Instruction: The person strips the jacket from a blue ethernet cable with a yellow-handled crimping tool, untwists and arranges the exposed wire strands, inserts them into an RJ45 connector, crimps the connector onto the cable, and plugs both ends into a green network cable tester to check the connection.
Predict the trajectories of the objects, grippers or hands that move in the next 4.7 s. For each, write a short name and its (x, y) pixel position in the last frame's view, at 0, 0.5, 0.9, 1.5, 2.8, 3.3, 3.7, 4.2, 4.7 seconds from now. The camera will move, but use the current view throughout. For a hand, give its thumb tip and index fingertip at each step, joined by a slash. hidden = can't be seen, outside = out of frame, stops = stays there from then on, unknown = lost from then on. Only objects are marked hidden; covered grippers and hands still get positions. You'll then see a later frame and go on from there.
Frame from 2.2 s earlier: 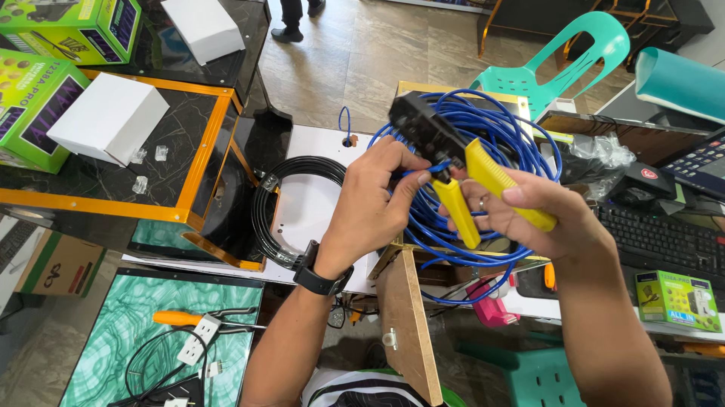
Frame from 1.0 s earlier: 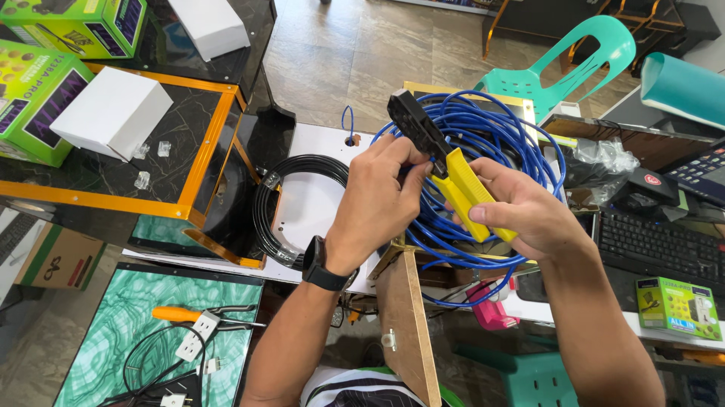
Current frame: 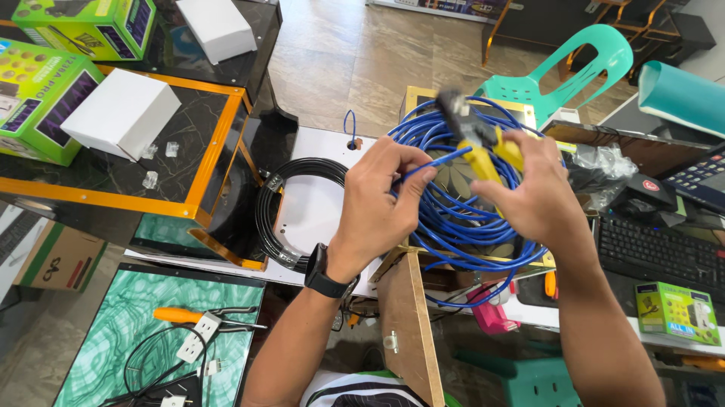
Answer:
yellow-handled crimping tool: (473, 140) (454, 124) stops
blue ethernet cable: (435, 164) (453, 170) (454, 190) (446, 162) (409, 159) (411, 131) (403, 145) (397, 158) (412, 153)
left hand: (430, 167)/(423, 162) (439, 177)/(443, 170) (431, 200)/(453, 188) (439, 168)/(436, 167) (433, 160)/(397, 171) (396, 137)/(417, 130) (409, 146)/(409, 153) (427, 156)/(388, 168) (407, 156)/(402, 173)
right hand: (474, 187)/(508, 134) (464, 192)/(471, 156) (459, 168)/(465, 182) (471, 162)/(447, 150) (447, 138)/(440, 141) (428, 138)/(418, 113) (420, 140)/(413, 135) (453, 142)/(450, 141) (477, 117)/(467, 115)

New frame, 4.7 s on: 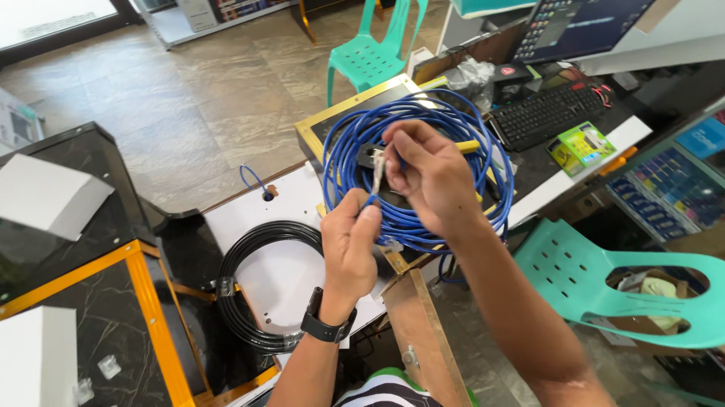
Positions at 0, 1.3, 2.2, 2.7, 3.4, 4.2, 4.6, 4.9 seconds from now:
blue ethernet cable: (370, 201) (376, 219) (365, 217) (369, 212) (369, 217) (369, 227) stops
left hand: (371, 209)/(374, 225) (371, 226)/(349, 187) (350, 210)/(354, 187) (357, 215)/(358, 203) (356, 217)/(343, 183) (359, 227)/(349, 202) (360, 222)/(348, 195) (364, 226)/(356, 199)
right hand: (402, 133)/(391, 136) (403, 222)/(409, 195) (386, 233)/(389, 224) (384, 201)/(385, 191) (411, 187)/(408, 185) (390, 211)/(380, 207) stops

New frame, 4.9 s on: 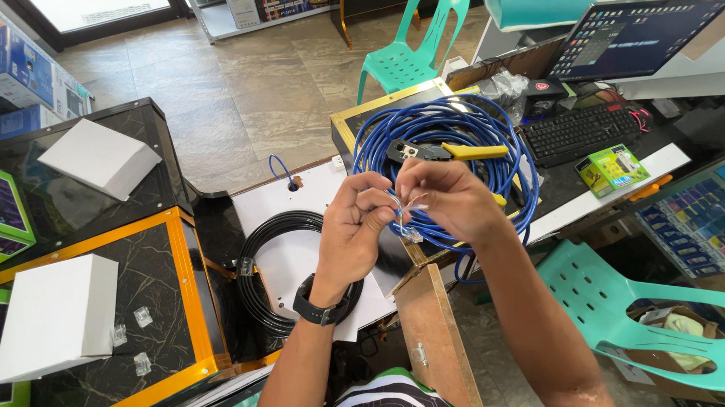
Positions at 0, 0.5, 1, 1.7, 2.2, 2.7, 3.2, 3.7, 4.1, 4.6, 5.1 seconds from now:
yellow-handled crimping tool: (435, 155) (435, 155) (435, 155) (435, 155) (435, 155) (435, 155) (435, 155) (466, 168) (482, 151) (505, 229) (497, 239)
blue ethernet cable: (398, 210) (405, 222) (406, 203) (412, 195) (440, 204) (449, 221) (450, 223) (453, 206) (454, 208) (452, 212) (453, 220)
left hand: (392, 210)/(387, 184) (399, 220)/(399, 198) (404, 204)/(394, 186) (406, 191)/(395, 200) (444, 210)/(442, 196) (446, 224)/(444, 219) (452, 229)/(448, 222) (451, 215)/(444, 197) (448, 213)/(447, 196) (439, 230)/(445, 216) (438, 230)/(440, 220)
right hand: (417, 198)/(409, 195) (419, 200)/(412, 196) (420, 208)/(422, 199) (433, 199)/(432, 210) (459, 172)/(447, 181) (461, 222)/(452, 235) (467, 237)/(436, 205) (479, 215)/(461, 148) (485, 188)/(478, 117) (503, 239)/(499, 170) (502, 247)/(491, 183)

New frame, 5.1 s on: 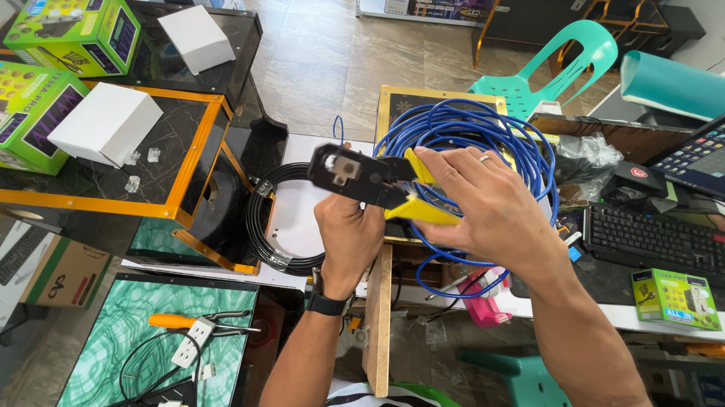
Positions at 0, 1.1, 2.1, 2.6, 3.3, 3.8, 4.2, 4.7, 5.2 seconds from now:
yellow-handled crimping tool: (387, 185) (390, 179) (391, 178) (448, 144) (450, 169) stops
blue ethernet cable: (397, 185) (399, 184) (391, 179) (381, 168) (395, 202) (394, 213) (399, 208) (400, 210) (398, 201)
left hand: (379, 187)/(384, 178) (385, 183)/(381, 168) (388, 181)/(387, 171) (381, 175)/(378, 153) (396, 210)/(397, 182) (389, 213)/(394, 203) (396, 210)/(394, 203) (394, 209)/(397, 197) (394, 208)/(397, 183)
right hand: (420, 225)/(419, 146) (418, 225)/(419, 154) (410, 235)/(426, 145) (447, 204)/(486, 132) (432, 207)/(420, 224) (411, 219)/(422, 219) (433, 204)/(445, 201) (430, 212)/(416, 208) (418, 218)/(417, 216)

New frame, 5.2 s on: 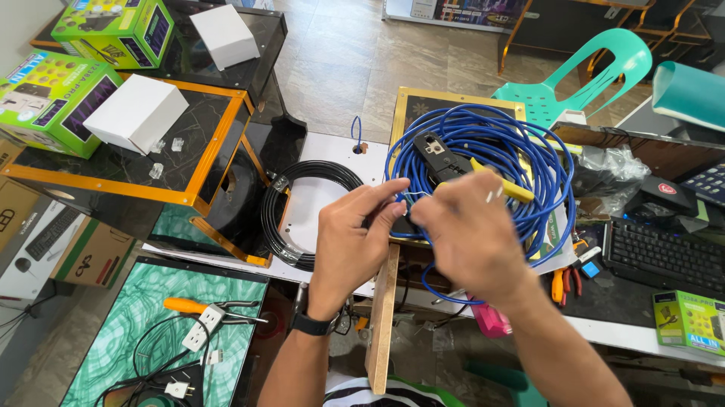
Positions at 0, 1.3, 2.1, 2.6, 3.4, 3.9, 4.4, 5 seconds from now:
blue ethernet cable: (403, 199) (396, 197) (405, 207) (377, 197) (397, 220) (401, 221) (390, 229) (379, 238)
left hand: (400, 206)/(404, 181) (390, 194)/(385, 188) (408, 211)/(398, 206) (373, 199)/(372, 191) (387, 224)/(387, 211) (392, 218)/(395, 210) (381, 225)/(384, 219) (368, 234)/(374, 230)
right hand: (422, 217)/(421, 214) (405, 210)/(417, 214) (410, 208)/(420, 207) (435, 206)/(447, 208) (407, 223)/(421, 227) (432, 216)/(426, 202) (400, 231)/(397, 225) (399, 220)/(401, 217)

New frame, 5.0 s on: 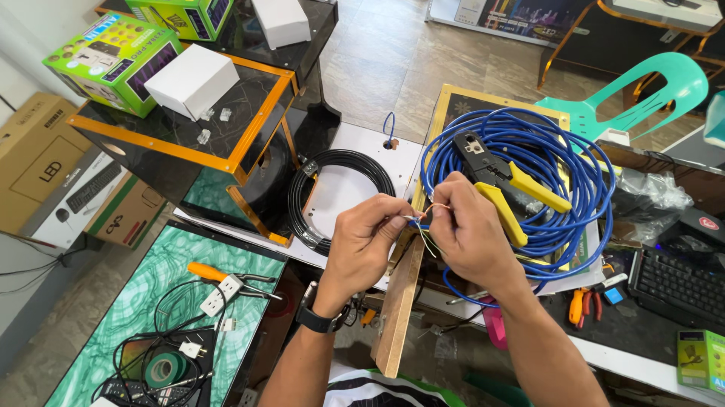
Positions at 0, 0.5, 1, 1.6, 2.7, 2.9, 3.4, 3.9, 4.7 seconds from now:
blue ethernet cable: (415, 222) (417, 219) (416, 218) (418, 222) (387, 191) (385, 178) (380, 194) (401, 208) (389, 200)
left hand: (404, 216)/(411, 213) (405, 211)/(412, 209) (403, 211)/(413, 208) (404, 211)/(415, 210) (380, 183)/(391, 187) (380, 172)/(390, 176) (384, 194)/(392, 202) (400, 199)/(405, 198) (377, 192)/(389, 189)
right hand: (436, 206)/(439, 204) (452, 217)/(443, 211) (441, 193)/(450, 197) (459, 216)/(444, 216) (408, 189)/(406, 201) (392, 203)/(399, 184) (395, 183)/(382, 170) (416, 205)/(414, 201) (412, 212)/(414, 211)

